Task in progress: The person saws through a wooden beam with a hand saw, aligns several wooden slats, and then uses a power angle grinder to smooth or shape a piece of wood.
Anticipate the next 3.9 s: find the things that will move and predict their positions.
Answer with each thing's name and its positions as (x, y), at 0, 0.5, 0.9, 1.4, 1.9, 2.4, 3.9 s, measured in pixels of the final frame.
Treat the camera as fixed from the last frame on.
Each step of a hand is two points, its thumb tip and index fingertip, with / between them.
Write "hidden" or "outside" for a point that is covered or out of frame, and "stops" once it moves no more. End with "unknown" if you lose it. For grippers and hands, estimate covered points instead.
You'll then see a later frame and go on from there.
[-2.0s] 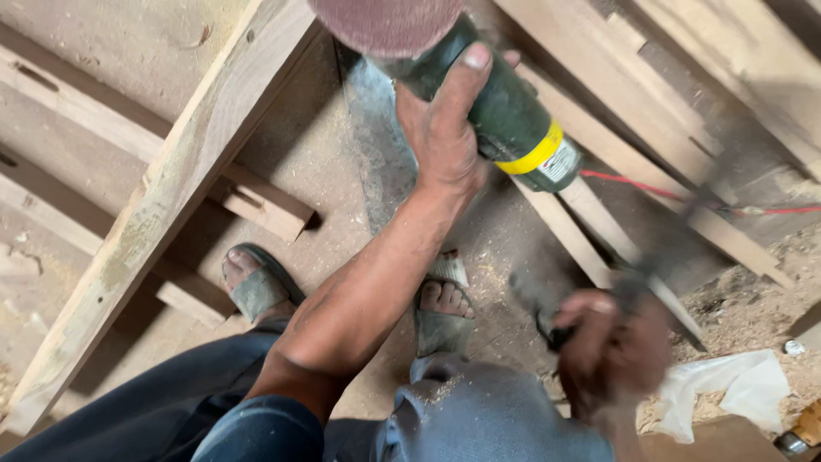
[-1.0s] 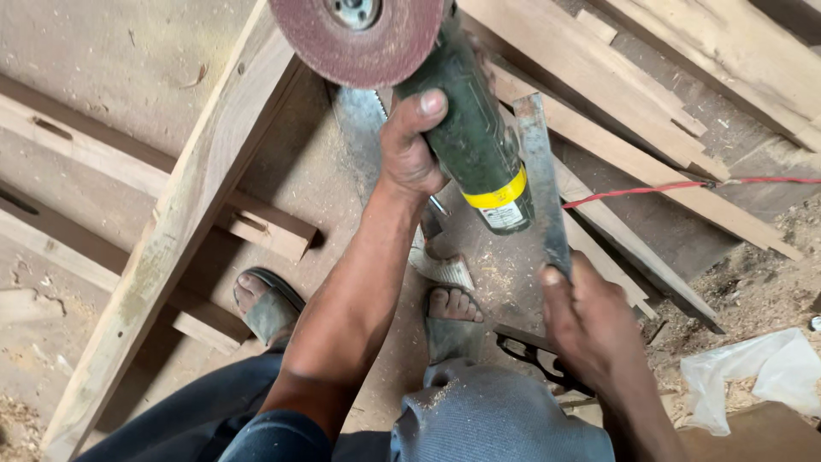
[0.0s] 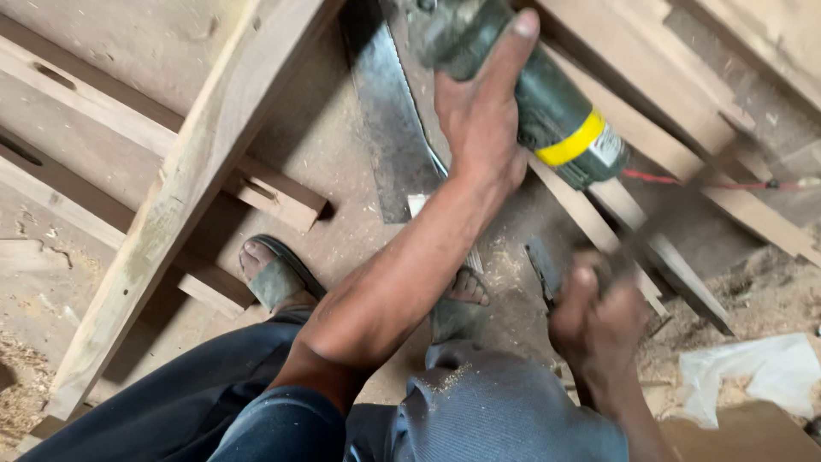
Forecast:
green angle grinder with yellow tape: (532, 90) (536, 94) (554, 130) (552, 119) (535, 91) (495, 135) (488, 82)
metal try square with black handle: (629, 250) (593, 303) (593, 303) (593, 303) (593, 303) (593, 303) (574, 226)
left hand: (521, 32)/(503, 30) (520, 12)/(514, 17) (549, 37)/(553, 59) (572, 44)/(561, 59) (518, 58)/(522, 69) (434, 73)/(466, 82) (505, 55)/(476, 33)
right hand: (568, 269)/(560, 275) (590, 252)/(599, 250) (554, 232)/(609, 168) (547, 252)/(598, 191) (554, 268)/(582, 194) (549, 261)/(596, 184) (576, 259)/(579, 263)

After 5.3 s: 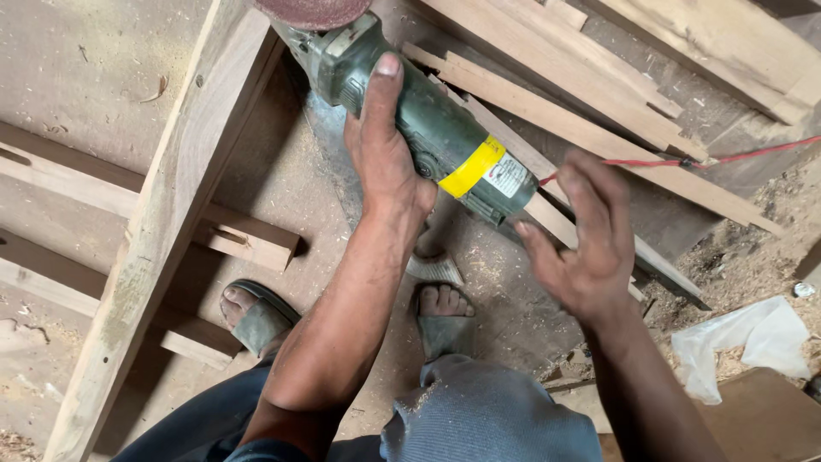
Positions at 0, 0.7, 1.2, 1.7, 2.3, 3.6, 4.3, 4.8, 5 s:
green angle grinder with yellow tape: (417, 113) (430, 133) (433, 139) (433, 148) (430, 148) (452, 157) (502, 127) (551, 114) (588, 134)
left hand: (388, 72)/(395, 69) (428, 94)/(427, 89) (433, 101)/(444, 111) (429, 109)/(444, 117) (423, 108)/(440, 115) (415, 126)/(432, 115) (532, 151)/(494, 111) (538, 161)/(518, 122) (509, 170)/(511, 147)
right hand: (525, 222)/(557, 182) (488, 278)/(493, 206) (477, 284)/(495, 212) (473, 294)/(490, 221) (474, 295)/(496, 220) (453, 265)/(517, 152) (477, 245)/(501, 175) (504, 214)/(528, 152) (520, 212)/(543, 167)

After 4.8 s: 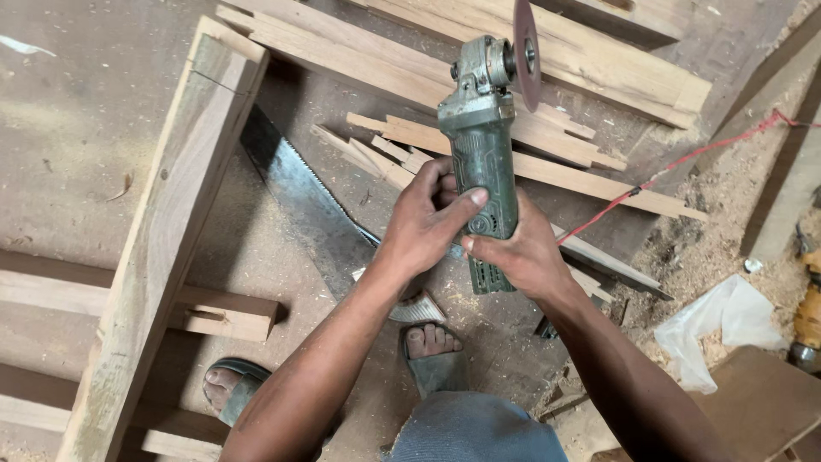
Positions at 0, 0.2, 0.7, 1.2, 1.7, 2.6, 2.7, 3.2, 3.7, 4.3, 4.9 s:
green angle grinder with yellow tape: (485, 157) (528, 165) (484, 159) (544, 101) (551, 110) (529, 123) (535, 115) (546, 87) (540, 131) (546, 134) (549, 91)
left hand: (481, 197)/(460, 166) (461, 208)/(460, 188) (395, 174)/(391, 163) (440, 140)/(439, 129) (424, 145)/(424, 137) (420, 148)/(424, 140) (429, 148)/(429, 137) (459, 92)/(458, 76) (429, 104)/(432, 90) (431, 103)/(438, 93) (454, 89)/(448, 80)
right hand: (463, 247)/(475, 190) (476, 243)/(490, 201) (450, 261)/(474, 200) (490, 169)/(519, 138) (491, 163)/(519, 130) (480, 171)/(520, 132) (482, 169)/(519, 130) (495, 166)/(518, 142) (487, 168)/(529, 134) (488, 167)/(529, 133) (500, 165)/(527, 135)

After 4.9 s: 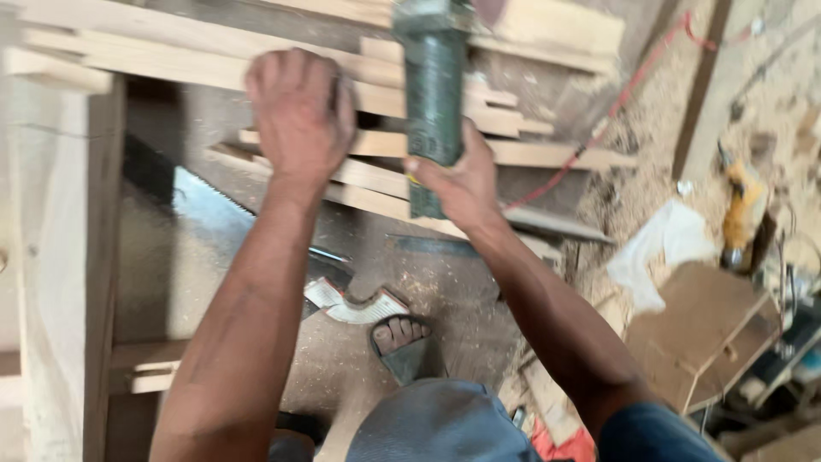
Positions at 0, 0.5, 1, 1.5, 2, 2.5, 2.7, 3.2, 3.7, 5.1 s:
green angle grinder with yellow tape: (434, 83) outside outside outside outside outside outside outside outside hidden
left hand: (341, 82)/(331, 74) (342, 84)/(332, 77) (346, 82)/(335, 76) (345, 79)/(334, 70) (346, 83)/(333, 73) (345, 78)/(330, 74) (342, 79)/(326, 72) (343, 74)/(333, 68) (346, 78)/(334, 70) outside
right hand: (409, 160)/(432, 118) (509, 29)/outside (504, 29)/outside outside outside outside (601, 22)/outside (530, 106)/(528, 38) (515, 97)/(516, 39) (274, 171)/(239, 136)

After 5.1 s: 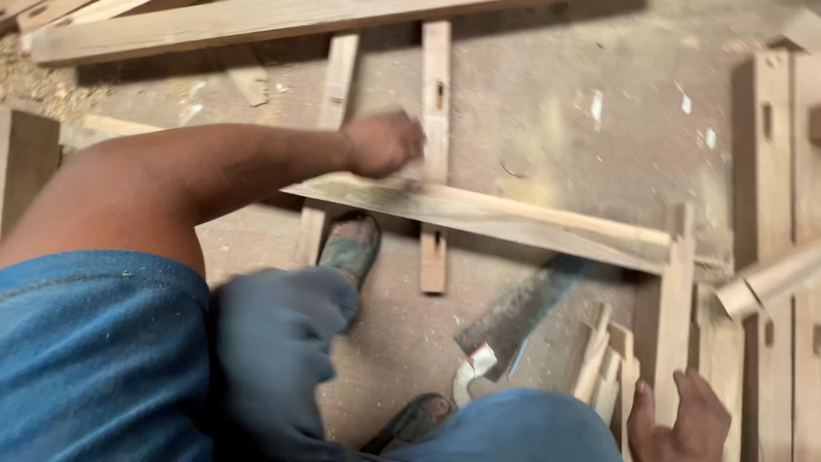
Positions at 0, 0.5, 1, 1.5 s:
long thick wooden beam: (257, 22) (257, 22) (299, 94) (234, 191)
right hand: (652, 387)/(689, 383) (533, 246)/(547, 227) (427, 147)/(414, 71) (418, 255)/(429, 199)

